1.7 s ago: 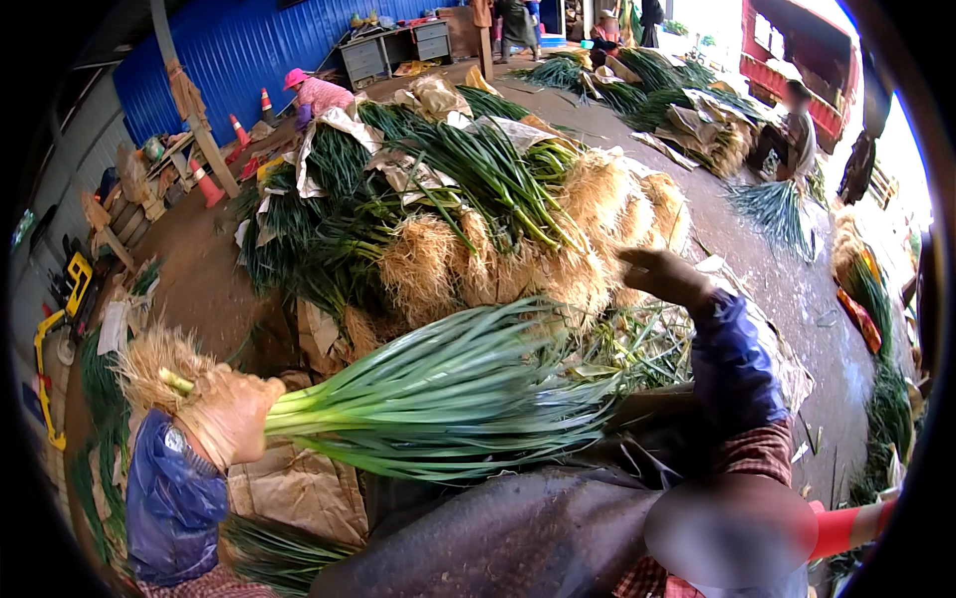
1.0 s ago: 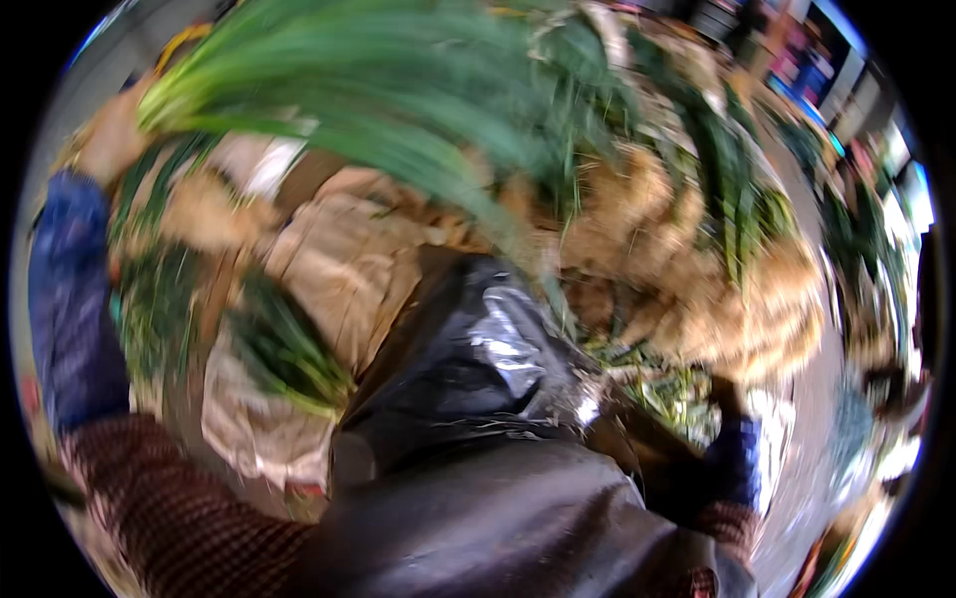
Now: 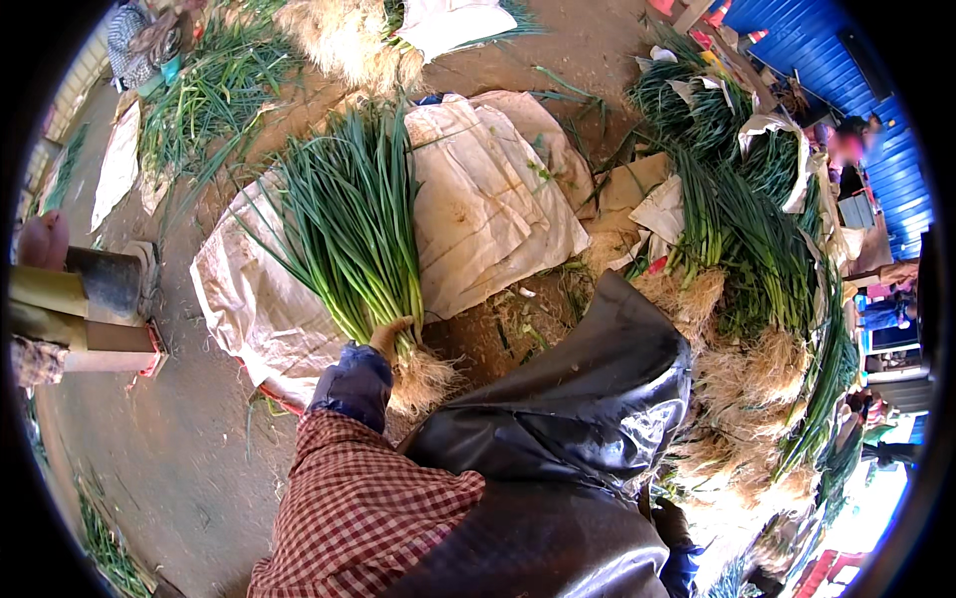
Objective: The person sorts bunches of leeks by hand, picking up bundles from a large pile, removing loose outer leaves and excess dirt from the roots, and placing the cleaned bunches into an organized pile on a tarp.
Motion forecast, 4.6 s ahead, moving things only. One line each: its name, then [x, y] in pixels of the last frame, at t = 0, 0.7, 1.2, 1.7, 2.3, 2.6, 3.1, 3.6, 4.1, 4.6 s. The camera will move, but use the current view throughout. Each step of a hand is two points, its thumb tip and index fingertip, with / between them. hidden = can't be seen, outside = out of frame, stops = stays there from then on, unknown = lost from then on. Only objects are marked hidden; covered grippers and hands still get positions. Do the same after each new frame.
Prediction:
large bunch of leeks: [366, 262] [387, 254] [393, 241] [478, 266] stops
small bunch of leeks: hidden hidden hidden hidden hidden hidden hidden [806, 431] [780, 423] [766, 439]
left hand: [408, 319]/[413, 321] [414, 316]/[386, 313] [362, 200]/[356, 190] [352, 213]/[350, 207] [309, 114]/[313, 111] [641, 114]/[649, 114] [661, 512]/[682, 504] [697, 497]/[702, 495] [742, 450]/[740, 448] [720, 492]/[727, 485]
right hand: [650, 512]/[654, 503] [652, 514]/[654, 514] [654, 532]/[648, 537] [639, 557]/[639, 557] [652, 522]/[654, 511] [638, 492]/[638, 485] [681, 492]/[685, 482] [756, 484]/[768, 478] [741, 470]/[739, 467] [775, 451]/[769, 447]

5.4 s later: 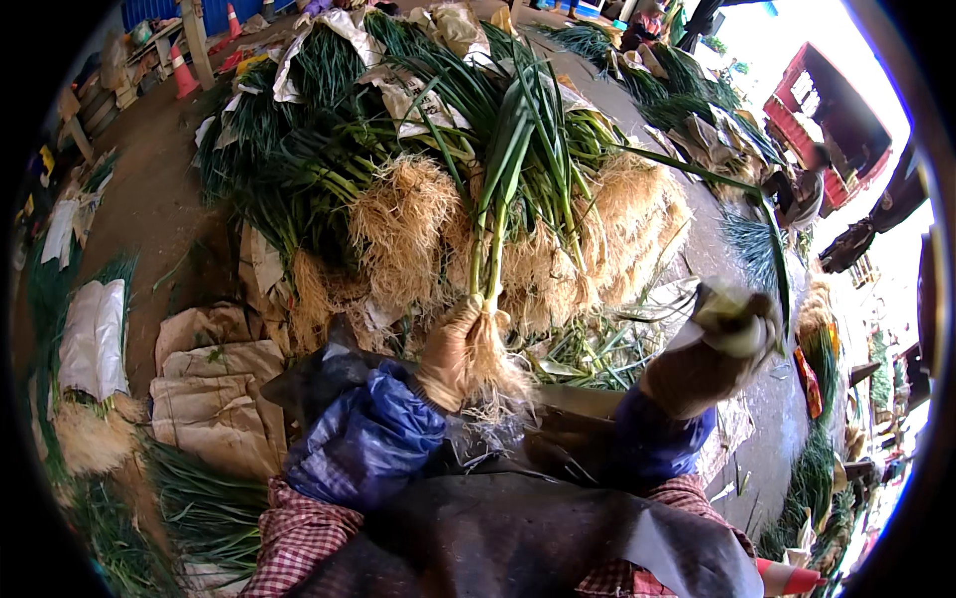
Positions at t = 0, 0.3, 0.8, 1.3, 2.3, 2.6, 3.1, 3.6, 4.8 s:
small bunch of leeks: [493, 232] [528, 258] [521, 246] [522, 244] [540, 255] [529, 260] [527, 251] stops
left hand: [477, 300]/[494, 293] [490, 340]/[550, 332] [516, 341]/[517, 318] [499, 341]/[518, 316] [523, 359]/[527, 332] [519, 356]/[521, 338] [515, 331]/[517, 326] [507, 325]/[506, 315] [518, 360]/[523, 328]
right hand: [740, 307]/[735, 273] [545, 261]/[512, 270] [540, 271]/[553, 298] [673, 275]/[655, 266] [557, 243]/[554, 248] [557, 261]/[562, 262] [545, 395]/[573, 379] [620, 349]/[640, 301] [590, 332]/[589, 314]

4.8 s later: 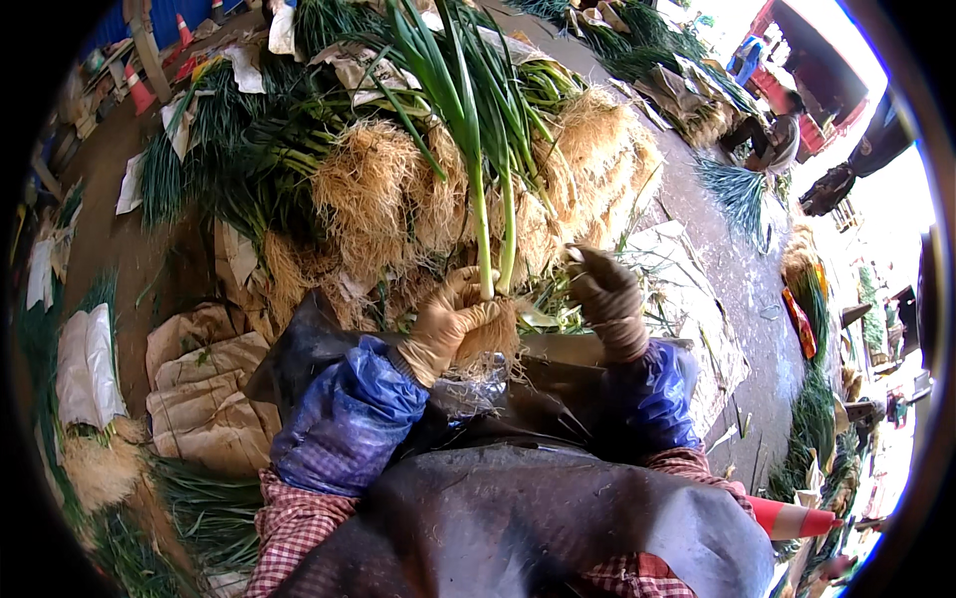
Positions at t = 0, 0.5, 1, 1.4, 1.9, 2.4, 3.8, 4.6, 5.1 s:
small bunch of leeks: [488, 194] [500, 177] [501, 178] [480, 196] [427, 169] [429, 194] [433, 169] [439, 202] [326, 180]
left hand: [495, 307]/[495, 275] [490, 308]/[491, 288] [487, 294]/[497, 279] [470, 298]/[490, 277] [463, 282]/[478, 252] [467, 271]/[468, 262] [452, 271]/[452, 264] [470, 285]/[480, 278] [368, 340]/[363, 305]
right hand: [565, 271]/[562, 253] [487, 294]/[494, 293] [518, 292]/[500, 257] [550, 312]/[550, 307] [565, 251]/[566, 244] [487, 273]/[481, 280] [675, 251]/[661, 218] [527, 316]/[533, 315] [582, 221]/[592, 190]

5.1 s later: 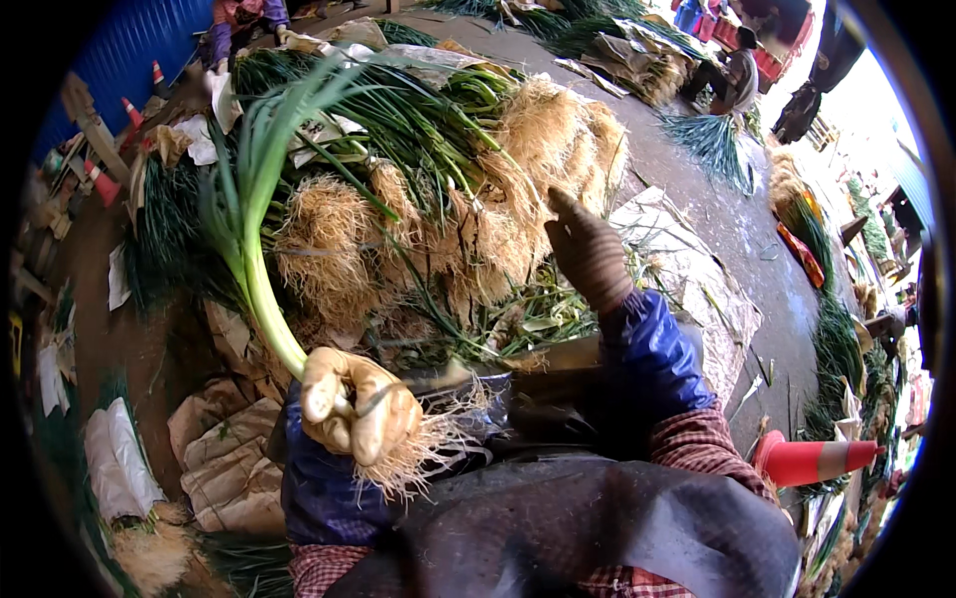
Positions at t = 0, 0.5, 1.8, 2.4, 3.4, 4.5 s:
small bunch of leeks: [261, 284] [346, 269] [385, 290] [381, 276] [340, 287] [331, 300]
left hand: [342, 419]/[324, 395] [418, 330]/[430, 299] [452, 362]/[459, 344] [436, 348]/[436, 332] [434, 400]/[437, 384] [417, 361]/[417, 339]
right hand: [549, 226]/[551, 192] [522, 201]/[521, 198] [468, 244]/[445, 231] [455, 330]/[453, 330] [542, 100]/[540, 108] [448, 304]/[460, 300]

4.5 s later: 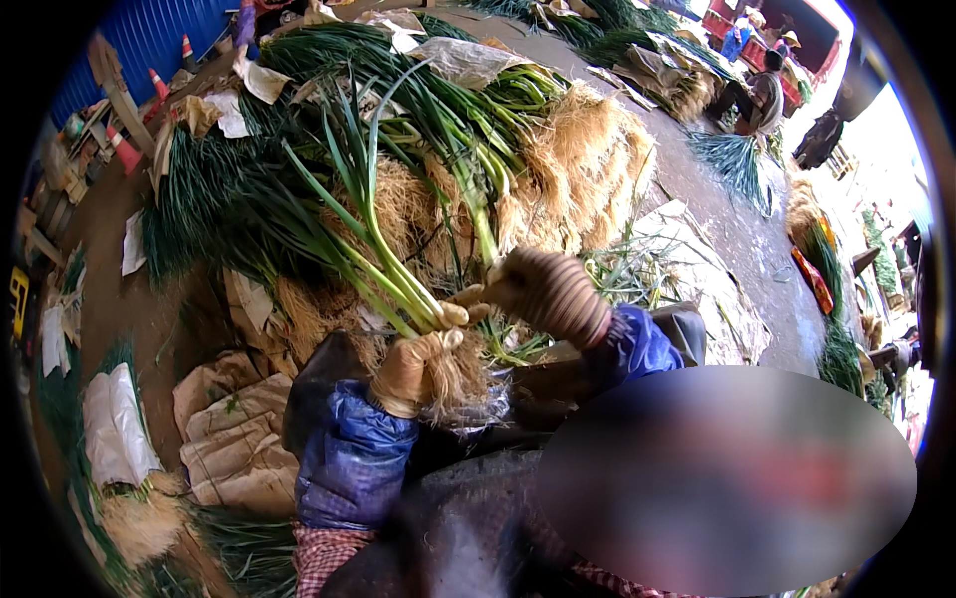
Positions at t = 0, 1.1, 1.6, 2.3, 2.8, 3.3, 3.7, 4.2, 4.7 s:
small bunch of leeks: [381, 269] [406, 271] [408, 247] [421, 274] [425, 272] [429, 272] [425, 258] [418, 266] [422, 267]
left hand: [462, 337]/[464, 316] [456, 330]/[460, 314] [464, 330]/[467, 315] [455, 336]/[481, 332] [479, 333]/[487, 311] [488, 327]/[493, 314] [473, 330]/[497, 326] [465, 318]/[476, 305] [476, 326]/[484, 300]
right hand: [495, 285]/[505, 283] [501, 344]/[496, 319] [467, 299]/[462, 289] [478, 275]/[458, 280] [481, 305]/[472, 298] [477, 317]/[471, 309] [491, 318]/[472, 317] [488, 288]/[485, 282] [693, 206]/[682, 185]

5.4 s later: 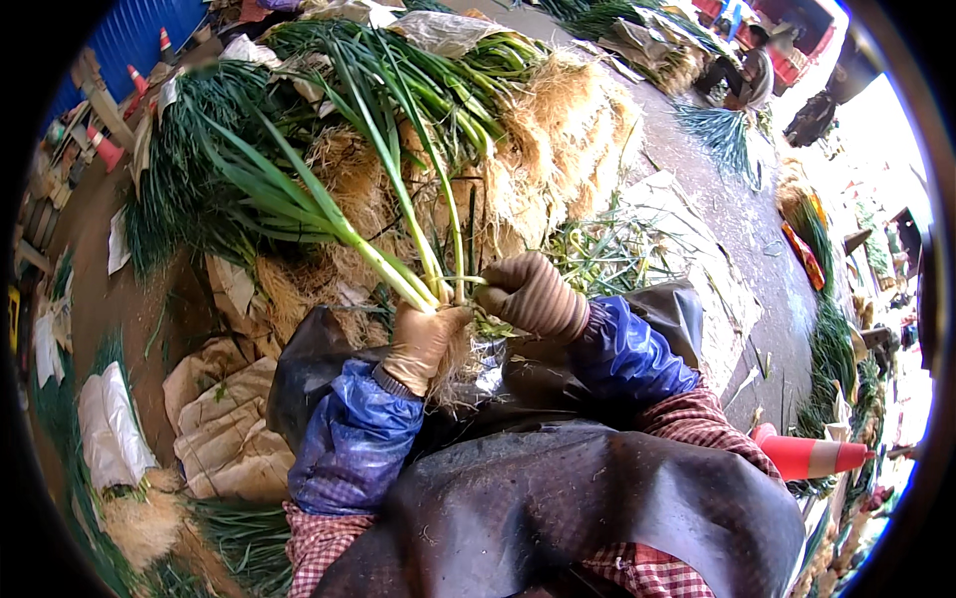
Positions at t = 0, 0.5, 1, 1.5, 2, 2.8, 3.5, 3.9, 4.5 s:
small bunch of leeks: [396, 239] [347, 208] [334, 226] [360, 243] [369, 187] [380, 234] [396, 238] [393, 241] [400, 237]
left hand: [469, 309]/[457, 292] [424, 343]/[425, 303] [421, 352]/[421, 312] [436, 311]/[431, 290] [422, 303]/[430, 292] [435, 294]/[436, 277] [464, 307]/[465, 293] [445, 301]/[459, 291] [451, 293]/[454, 278]
right hand: [481, 295]/[490, 298] [484, 282]/[485, 279] [490, 166]/[499, 163] [454, 248]/[464, 279] [437, 165]/[439, 166] [475, 326]/[467, 319] [441, 192]/[433, 177] [496, 261]/[485, 253] [592, 247]/[581, 228]

